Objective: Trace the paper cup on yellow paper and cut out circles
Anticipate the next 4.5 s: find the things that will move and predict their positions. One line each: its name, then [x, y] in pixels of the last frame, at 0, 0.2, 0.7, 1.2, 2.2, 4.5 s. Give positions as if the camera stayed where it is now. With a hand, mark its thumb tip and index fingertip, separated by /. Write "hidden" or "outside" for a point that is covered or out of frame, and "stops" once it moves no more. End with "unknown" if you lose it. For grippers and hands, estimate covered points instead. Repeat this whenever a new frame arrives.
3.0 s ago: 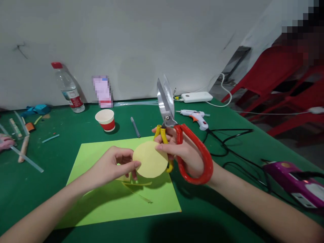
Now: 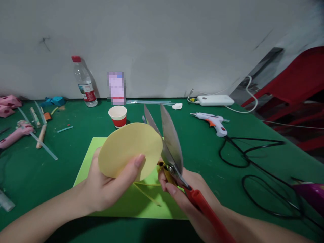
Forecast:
red and yellow handled scissors: [173, 171] [172, 170] [171, 170] [172, 172] [181, 137] [193, 141]
stack of yellow paper circles: [131, 151] [129, 152] [131, 153] [131, 152] [142, 137] [141, 215]
left hand: [145, 159]/[142, 170] [144, 160]/[140, 172] [142, 162]/[139, 177] [144, 159]/[146, 172] [149, 140]/[150, 144] [125, 212]/[122, 202]
right hand: [161, 178]/[164, 188] [161, 179]/[164, 187] [164, 180]/[164, 186] [164, 178]/[160, 181] [181, 144]/[184, 141] [192, 214]/[187, 199]

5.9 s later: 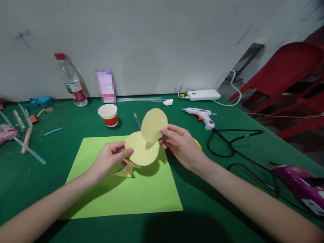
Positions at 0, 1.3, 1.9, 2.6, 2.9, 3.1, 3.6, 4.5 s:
stack of yellow paper circles: [146, 140] [157, 143] [143, 163] [142, 168] [145, 163] [145, 163] [142, 157] [138, 175]
left hand: [136, 151]/[138, 151] [125, 154]/[123, 151] [134, 171]/[137, 161] [151, 188]/[155, 157] [147, 178]/[150, 157] [144, 179]/[146, 153] [141, 163]/[144, 159] [151, 183]/[160, 186]
right hand: [160, 131]/[159, 136] [178, 162]/[173, 148] [160, 150]/[162, 155] [156, 163]/[151, 169] [154, 162]/[147, 160] [154, 172]/[145, 156] [151, 155]/[149, 160] [151, 166]/[155, 179]

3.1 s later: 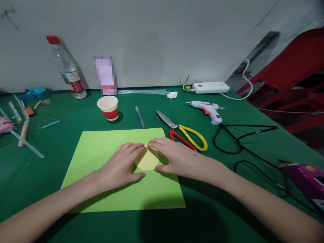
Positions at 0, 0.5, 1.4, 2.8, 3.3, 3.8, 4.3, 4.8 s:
stack of yellow paper circles: [147, 159] [144, 152] [141, 174] [135, 168] [135, 169] [144, 171] [141, 172] [129, 159]
left hand: [146, 175]/[148, 149] [142, 160]/[145, 155] [156, 184]/[165, 186] [154, 225]/[134, 128] [152, 211]/[136, 134] [150, 177]/[139, 197] [147, 174]/[141, 192] [134, 162]/[136, 172]
right hand: [156, 168]/[147, 151] [154, 151]/[151, 155] [155, 165]/[160, 179] [153, 157]/[160, 166] [153, 158]/[157, 164] [162, 159]/[168, 167] [181, 134]/[179, 125] [180, 134]/[177, 131]

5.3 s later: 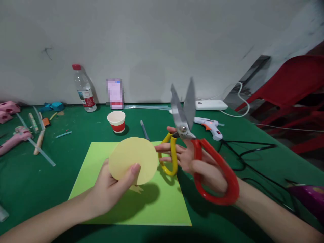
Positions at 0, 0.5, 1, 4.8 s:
red and yellow handled scissors: [184, 132] [173, 174] [175, 177] [176, 177]
stack of yellow paper circles: [134, 161] [142, 161] [144, 167] [139, 169]
left hand: [141, 163]/[149, 162] [149, 167]/[154, 179] [154, 173]/[166, 180] [147, 170]/[154, 155]
right hand: [178, 162]/[163, 146] [166, 189]/[161, 186] [166, 189]/[155, 177] [170, 188]/[168, 192]

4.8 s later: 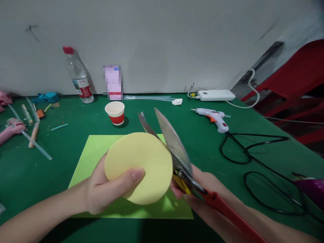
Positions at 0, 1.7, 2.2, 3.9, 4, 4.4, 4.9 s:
red and yellow handled scissors: [181, 174] [179, 174] [179, 175] [178, 172] [178, 172] [178, 172] [204, 150]
stack of yellow paper circles: [139, 167] [136, 166] [136, 167] [138, 168] [138, 169] [137, 169] [158, 177]
left hand: [148, 169]/[157, 150] [144, 170]/[157, 142] [143, 171]/[157, 143] [145, 172]/[160, 150] [145, 172]/[161, 150] [145, 171]/[159, 153] [164, 176]/[172, 181]
right hand: [174, 187]/[170, 190] [173, 192]/[163, 186] [175, 189]/[174, 192] [173, 192]/[161, 182] [173, 192]/[161, 182] [172, 183]/[165, 181] [178, 175]/[177, 156]

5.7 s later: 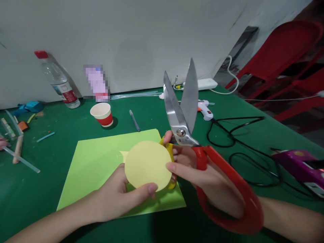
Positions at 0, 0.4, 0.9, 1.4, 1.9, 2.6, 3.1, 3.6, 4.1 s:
red and yellow handled scissors: [182, 136] [183, 136] [185, 143] [176, 141] [172, 129] [170, 132] stops
stack of yellow paper circles: [148, 166] [151, 170] [150, 178] [148, 170] [132, 146] [124, 139] [130, 136] [137, 129] [142, 121]
left hand: [159, 186]/[156, 194] [156, 175]/[159, 188] [152, 177]/[150, 187] [154, 171]/[152, 165] [135, 141]/[138, 142] [112, 136]/[124, 121] [127, 141]/[132, 130] [127, 140]/[116, 118] [123, 137]/[113, 116]
right hand: [166, 163]/[163, 145] [167, 166]/[163, 153] [164, 169]/[161, 148] [162, 160]/[159, 145] [175, 136]/[173, 128] [134, 141]/[135, 143] [134, 140]/[141, 153] [145, 126]/[148, 133] [156, 114]/[161, 127]

